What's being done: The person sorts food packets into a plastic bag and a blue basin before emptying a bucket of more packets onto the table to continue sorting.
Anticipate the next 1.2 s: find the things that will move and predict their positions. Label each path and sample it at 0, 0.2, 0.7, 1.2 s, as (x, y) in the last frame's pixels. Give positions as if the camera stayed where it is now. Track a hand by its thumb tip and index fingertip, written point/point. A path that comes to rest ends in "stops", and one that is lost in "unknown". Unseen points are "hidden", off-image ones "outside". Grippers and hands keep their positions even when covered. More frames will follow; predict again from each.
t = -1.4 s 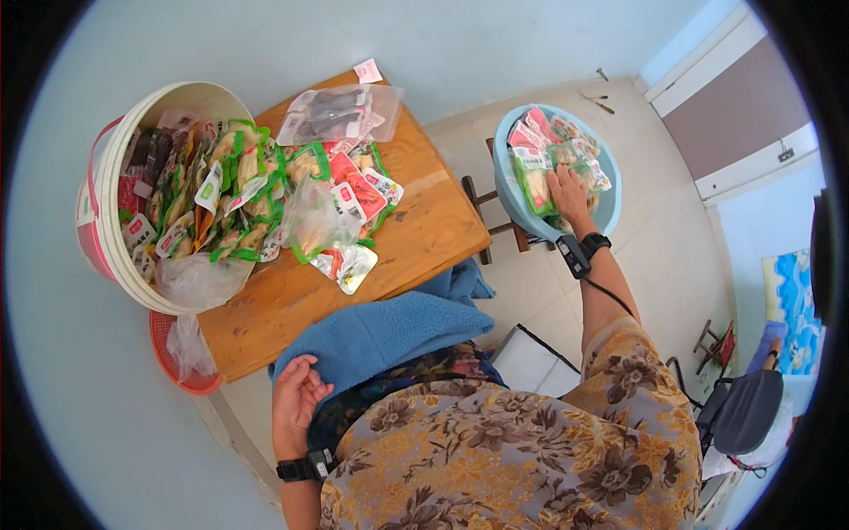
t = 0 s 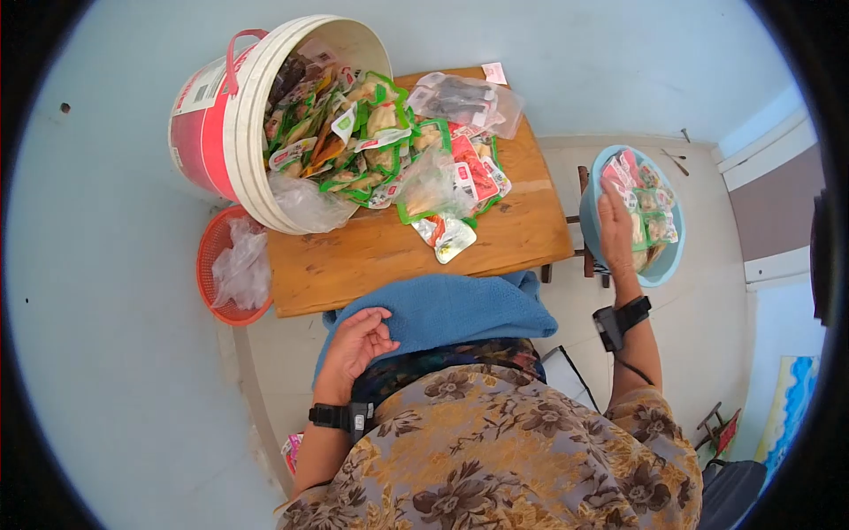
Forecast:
small clear plastic bag: (430, 184) (430, 184) (429, 188) (417, 302)
left hand: (376, 313)/(386, 314) (376, 314)/(386, 315) (371, 316)/(383, 317) (377, 299)/(397, 282)
right hand: (602, 199)/(603, 180) (507, 226)/(512, 198) (468, 213)/(464, 201) (472, 285)/(452, 280)

